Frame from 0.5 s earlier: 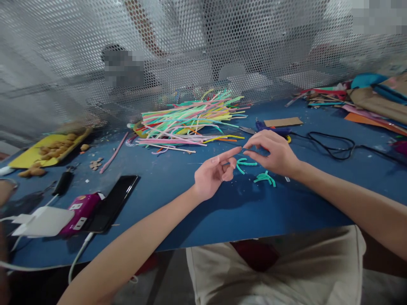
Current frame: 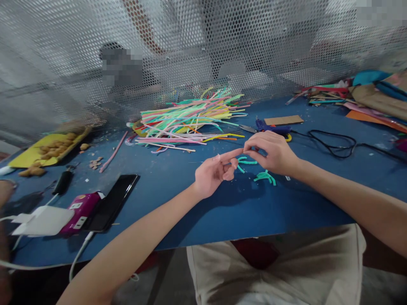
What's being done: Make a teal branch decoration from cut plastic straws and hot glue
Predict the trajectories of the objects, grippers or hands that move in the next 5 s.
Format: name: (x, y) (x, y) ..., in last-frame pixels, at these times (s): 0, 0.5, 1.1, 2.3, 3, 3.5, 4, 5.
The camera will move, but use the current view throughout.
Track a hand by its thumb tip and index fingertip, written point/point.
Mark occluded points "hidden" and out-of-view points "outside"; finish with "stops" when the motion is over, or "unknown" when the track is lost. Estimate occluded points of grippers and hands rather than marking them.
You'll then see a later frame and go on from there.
left hand: (220, 155)/(243, 152) (239, 164)/(240, 164) (230, 193)/(213, 174) (237, 178)/(232, 171) (236, 177)/(230, 166) (237, 178)/(232, 165) stops
right hand: (246, 152)/(247, 153) (249, 155)/(250, 158) (245, 186)/(239, 184) (243, 179)/(242, 182) (244, 175)/(243, 176) stops

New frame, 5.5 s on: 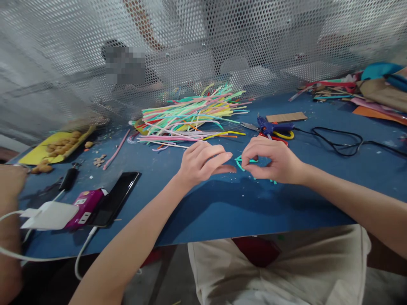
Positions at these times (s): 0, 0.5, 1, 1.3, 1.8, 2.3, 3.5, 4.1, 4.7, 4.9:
left hand: (233, 171)/(228, 159) (234, 171)/(230, 163) (234, 171)/(231, 163) (234, 171)/(231, 163) (225, 156)/(229, 155) (227, 163)/(225, 160) (228, 157)/(222, 149) (226, 158)/(226, 154) (223, 155)/(227, 153) (223, 156)/(227, 154)
right hand: (246, 167)/(247, 171) (239, 171)/(239, 172) (241, 170)/(241, 171) (242, 170)/(242, 171) (250, 158)/(257, 161) (258, 145)/(265, 144) (252, 166)/(233, 152) (251, 173)/(232, 157) (250, 176)/(229, 155) (250, 180)/(228, 158)

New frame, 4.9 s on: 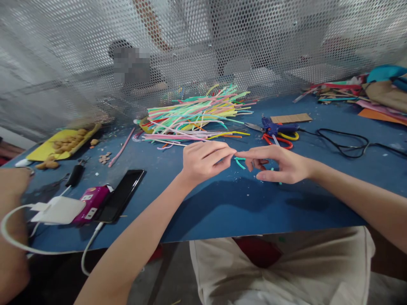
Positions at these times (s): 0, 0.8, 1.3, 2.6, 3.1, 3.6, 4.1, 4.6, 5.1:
teal three-pronged branch: (240, 161) (240, 161) (243, 160) (243, 144) (221, 129) (242, 138) (241, 140) (241, 141) (244, 143)
left hand: (229, 155)/(234, 153) (224, 149)/(227, 149) (224, 147)/(224, 147) (235, 144)/(234, 144) (214, 131)/(217, 134) (234, 142)/(232, 146) (234, 142)/(235, 151) stops
right hand: (257, 179)/(235, 156) (257, 203)/(232, 153) (251, 159)/(253, 154) (243, 157)/(238, 145) (264, 135)/(257, 116) (247, 157)/(240, 150) (250, 157)/(243, 152) (249, 160)/(242, 158) (250, 154)/(244, 155)

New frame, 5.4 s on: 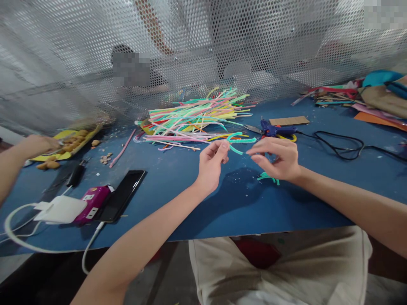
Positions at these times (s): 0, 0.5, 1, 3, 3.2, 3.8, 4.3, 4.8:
teal three-pronged branch: (237, 141) (238, 147) (241, 142) (209, 116) (210, 116) (225, 132) (251, 164) (248, 162)
blue hot glue gun: (271, 129) (271, 129) (271, 129) (280, 112) (281, 114) (285, 128) (282, 131) (281, 137)
left hand: (230, 143)/(229, 150) (235, 147)/(232, 147) (227, 144)/(223, 147) (206, 129)/(210, 140) (206, 131)/(212, 139) (218, 139)/(221, 142) (233, 165)/(242, 161) (228, 164)/(239, 167)
right hand: (254, 157)/(249, 157) (246, 151)/(246, 157) (250, 146)/(250, 154) (282, 123)/(282, 113) unknown

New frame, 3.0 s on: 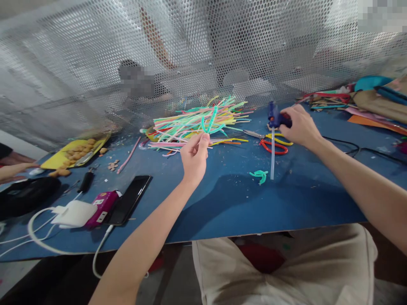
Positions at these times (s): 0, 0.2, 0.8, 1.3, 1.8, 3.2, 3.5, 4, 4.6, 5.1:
teal three-pronged branch: (211, 124) (211, 124) (225, 138) (250, 166) (247, 164) (243, 157) (243, 157) (243, 156) (239, 150) (243, 154)
blue hot glue gun: (276, 118) (276, 120) (277, 133) (275, 136) (274, 141) (273, 141) (273, 141) (273, 141) (273, 131) (271, 129)
left hand: (207, 136)/(211, 145) (208, 137)/(213, 144) (218, 144)/(221, 146) (233, 167)/(241, 164) (228, 167)/(238, 169) (228, 157)/(229, 155) (228, 157)/(229, 155) (228, 156)/(231, 155) (224, 153)/(226, 150) (229, 157)/(231, 155)

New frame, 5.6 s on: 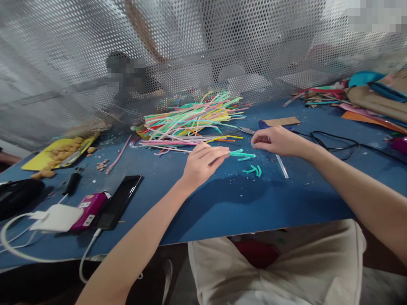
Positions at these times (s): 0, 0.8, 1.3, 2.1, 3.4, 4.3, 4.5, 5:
teal three-pronged branch: (239, 154) (230, 137) (233, 140) (237, 144) (233, 141) (233, 143) stops
left hand: (225, 157)/(229, 154) (220, 144)/(222, 151) (223, 150)/(224, 148) (228, 151)/(231, 158) (224, 149)/(225, 155) (224, 151)/(224, 154) stops
right hand: (254, 147)/(254, 147) (254, 133)/(253, 132) (247, 142)/(247, 142) (249, 152)/(243, 152) (246, 140)/(244, 142) (246, 154)/(239, 139) (248, 139)/(243, 136) (244, 143)/(245, 135)

